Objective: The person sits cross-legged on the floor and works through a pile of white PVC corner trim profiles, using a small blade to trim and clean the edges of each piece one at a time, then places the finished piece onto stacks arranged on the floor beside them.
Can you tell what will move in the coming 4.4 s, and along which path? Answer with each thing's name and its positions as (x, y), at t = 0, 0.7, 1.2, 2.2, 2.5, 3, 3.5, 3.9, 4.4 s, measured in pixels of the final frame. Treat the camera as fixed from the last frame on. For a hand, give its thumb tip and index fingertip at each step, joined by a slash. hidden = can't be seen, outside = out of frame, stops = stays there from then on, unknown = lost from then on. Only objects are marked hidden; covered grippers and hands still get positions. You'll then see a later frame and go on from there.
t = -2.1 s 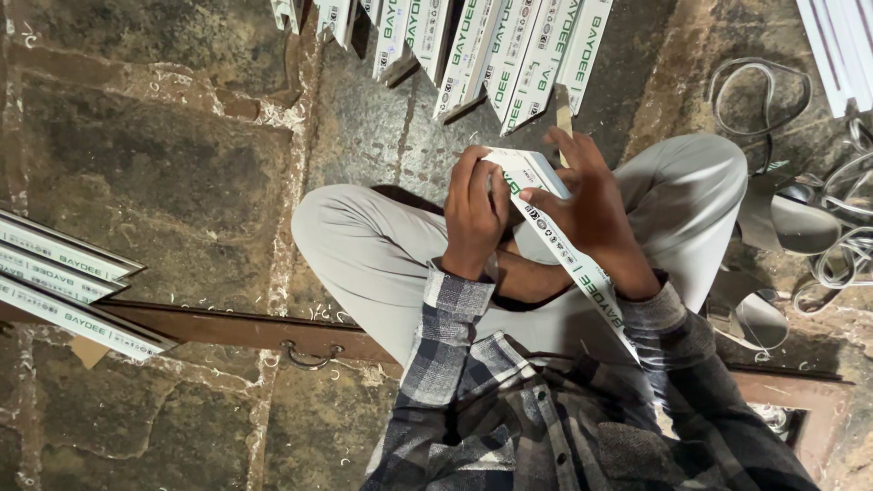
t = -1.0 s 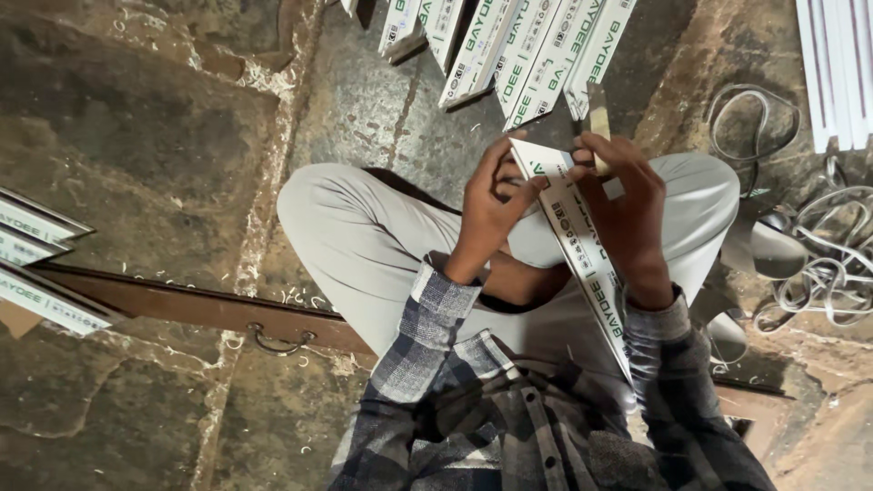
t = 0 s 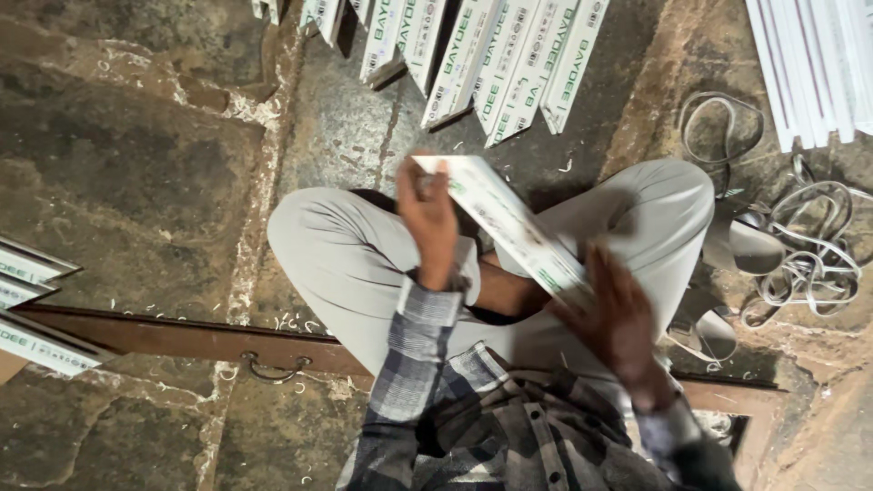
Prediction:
small blade with pale handle: (537, 147) (547, 193) (554, 46) (604, 42) (593, 67) (593, 85) (599, 98) (597, 97) (605, 87)
long white mitred PVC profile: (516, 235) (608, 207) outside outside stops
short white mitred PVC profile: (525, 57) (525, 57) hidden hidden hidden (550, 38) (563, 41) (564, 37) (572, 22)
short white mitred PVC profile: (576, 49) (576, 49) (576, 49) (614, 9) (609, 11) (601, 34) (606, 42) stops
left hand: (441, 168)/(426, 151) (517, 117)/(499, 95) (454, 103)/(431, 75) (479, 129)/(468, 125) (513, 163)/(509, 187) (501, 134)/(507, 141) (518, 130)/(526, 138) (518, 129)/(522, 135) (534, 158)/(542, 165)
right hand: (551, 306)/(592, 248) (503, 240)/(542, 197) (512, 54)/(540, 33) (563, 81)/(594, 49) (550, 91)/(578, 66) (560, 98)/(591, 65) (571, 111)/(600, 79) (570, 109)/(596, 80) (593, 81)/(594, 67)

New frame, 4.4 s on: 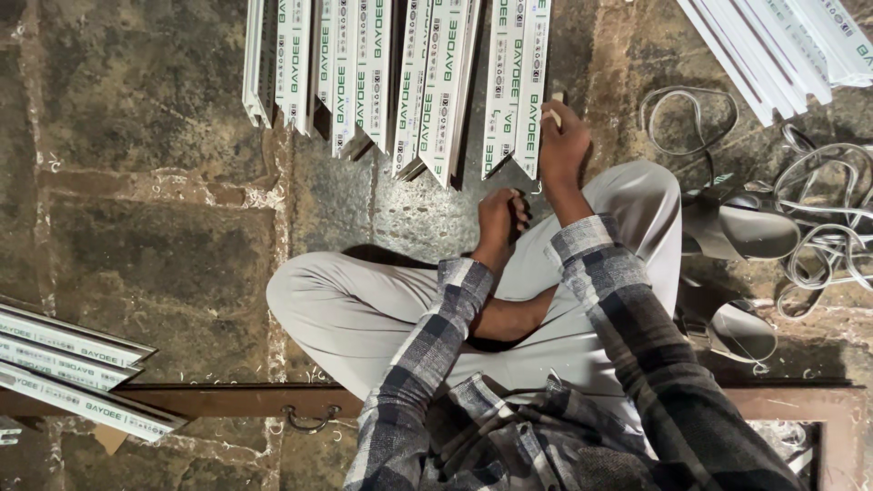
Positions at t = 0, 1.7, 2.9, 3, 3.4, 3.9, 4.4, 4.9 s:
small blade with pale handle: (555, 109) hidden hidden hidden hidden (509, 245) (431, 221) (427, 206)
short white mitred PVC profile: hidden outside outside (775, 39) (506, 255) (466, 268) (448, 267) (434, 256)
short white mitred PVC profile: (533, 75) (534, 54) stops
left hand: (511, 187)/(519, 191) (584, 276)/(569, 283) (585, 255)/(573, 267) (589, 233)/(587, 235) (502, 176)/(507, 167) (402, 171)/(453, 168) (363, 169)/(406, 165) (360, 156)/(372, 138)
right hand: (541, 108)/(541, 95) outside outside (765, 48)/outside (504, 304)/(529, 279) (526, 255)/(521, 244) (447, 219)/(436, 203) (437, 212)/(435, 197)

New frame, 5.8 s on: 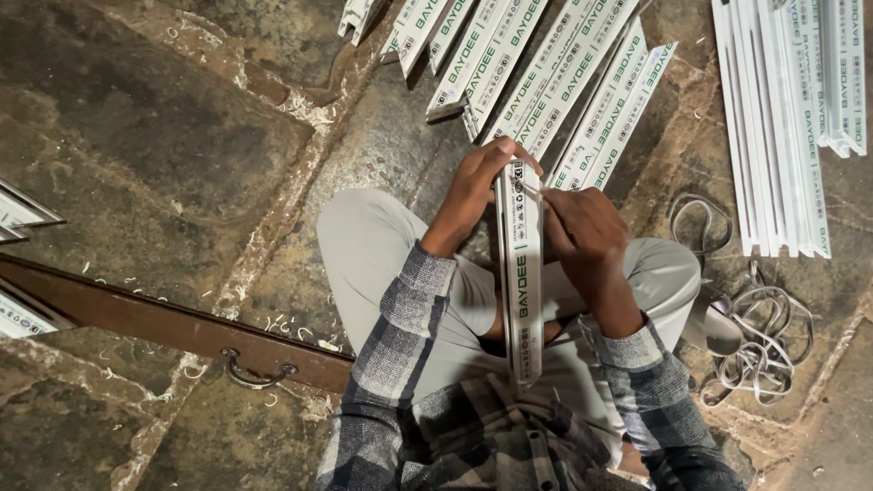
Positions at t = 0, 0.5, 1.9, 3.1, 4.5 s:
small blade with pale handle: (537, 195) (535, 192) (600, 180) (585, 157) hidden
short white mitred PVC profile: (522, 270) (523, 268) (524, 277) (540, 276) (545, 277)
left hand: (507, 141)/(532, 167) (506, 142)/(533, 169) (501, 149)/(539, 182) (556, 200)/(561, 177) (570, 233)/(564, 192)
right hand: (545, 202)/(548, 194) (544, 201)/(543, 199) (596, 207)/(590, 190) (575, 175)/(571, 179) (541, 242)/(536, 233)

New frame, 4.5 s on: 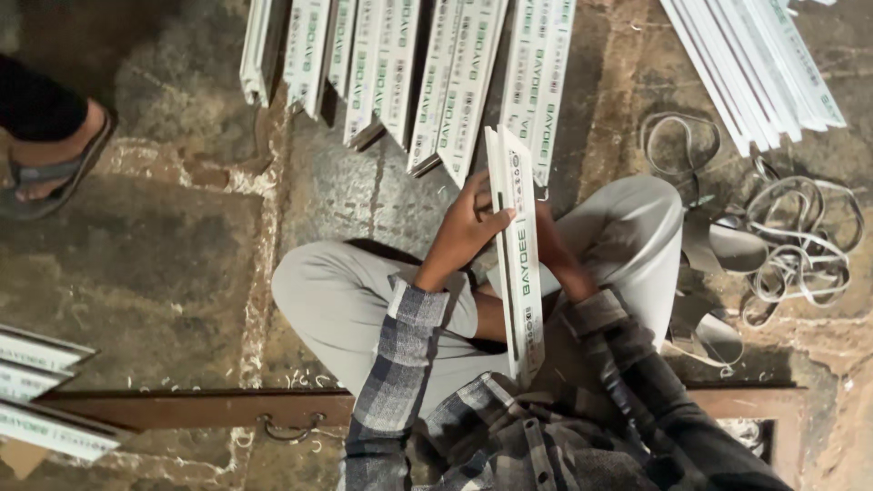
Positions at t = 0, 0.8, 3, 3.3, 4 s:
short white mitred PVC profile: (517, 256) (438, 214) (398, 31) stops
left hand: (513, 211)/(500, 169) (431, 169)/(401, 158) (518, 211)/(512, 192) stops
right hand: (510, 220)/(504, 212) (489, 221)/(493, 207) unknown

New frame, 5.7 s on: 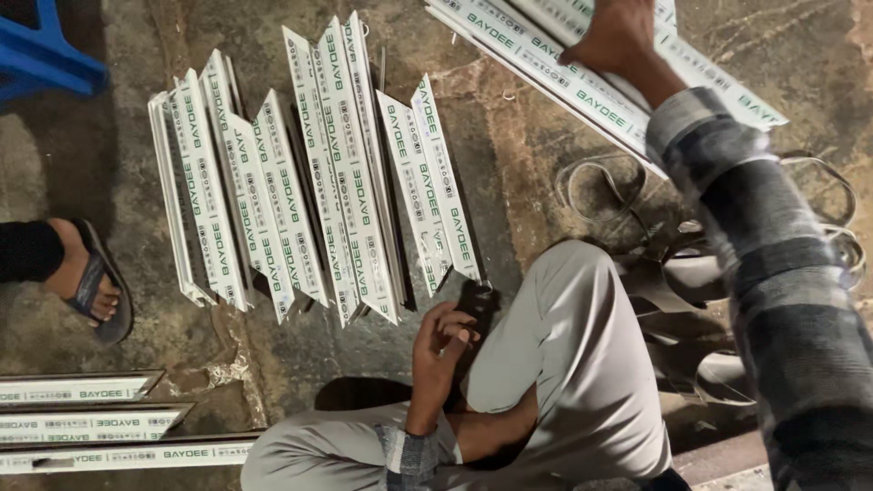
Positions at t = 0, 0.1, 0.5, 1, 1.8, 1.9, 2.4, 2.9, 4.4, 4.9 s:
small blade with pale handle: hidden hidden hidden (738, 127) (727, 122) (728, 125) (730, 126) hidden (716, 131) (716, 136)
small black phone-like object: (475, 306) (477, 304) (474, 303) (483, 315) (500, 344) stops
left hand: (465, 331)/(455, 304) (466, 331)/(456, 304) (467, 328)/(457, 301) (467, 333)/(459, 307) (519, 353)/(514, 328) stops

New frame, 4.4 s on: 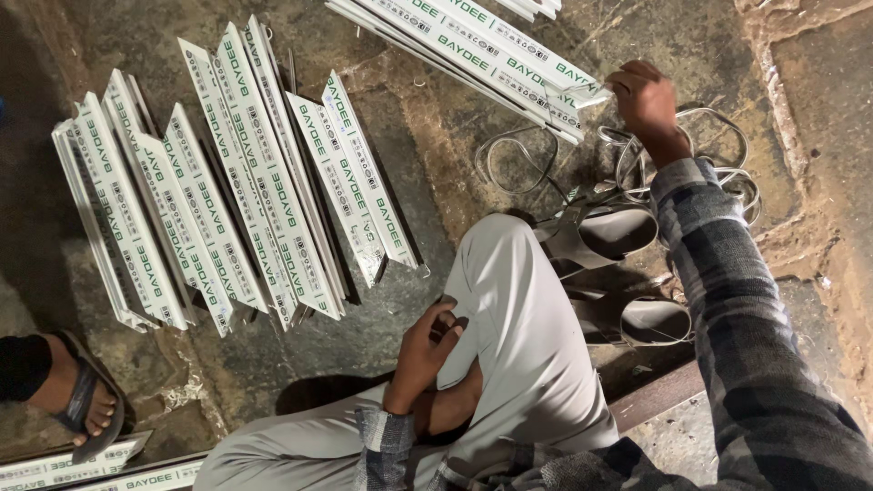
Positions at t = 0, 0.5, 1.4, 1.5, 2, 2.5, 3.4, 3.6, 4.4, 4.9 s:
small blade with pale handle: (608, 90) (608, 95) (614, 97) (613, 96) (610, 94) (601, 93) (639, 87) (627, 90) (611, 90) hidden
right hand: (606, 58)/(600, 70) (605, 82)/(602, 77) (597, 71)/(612, 76) (597, 74)/(613, 77) (613, 80)/(612, 66) (601, 85)/(592, 71) (632, 70)/(640, 34) (624, 63)/(612, 65) (617, 62)/(603, 78) (690, 80)/(677, 70)

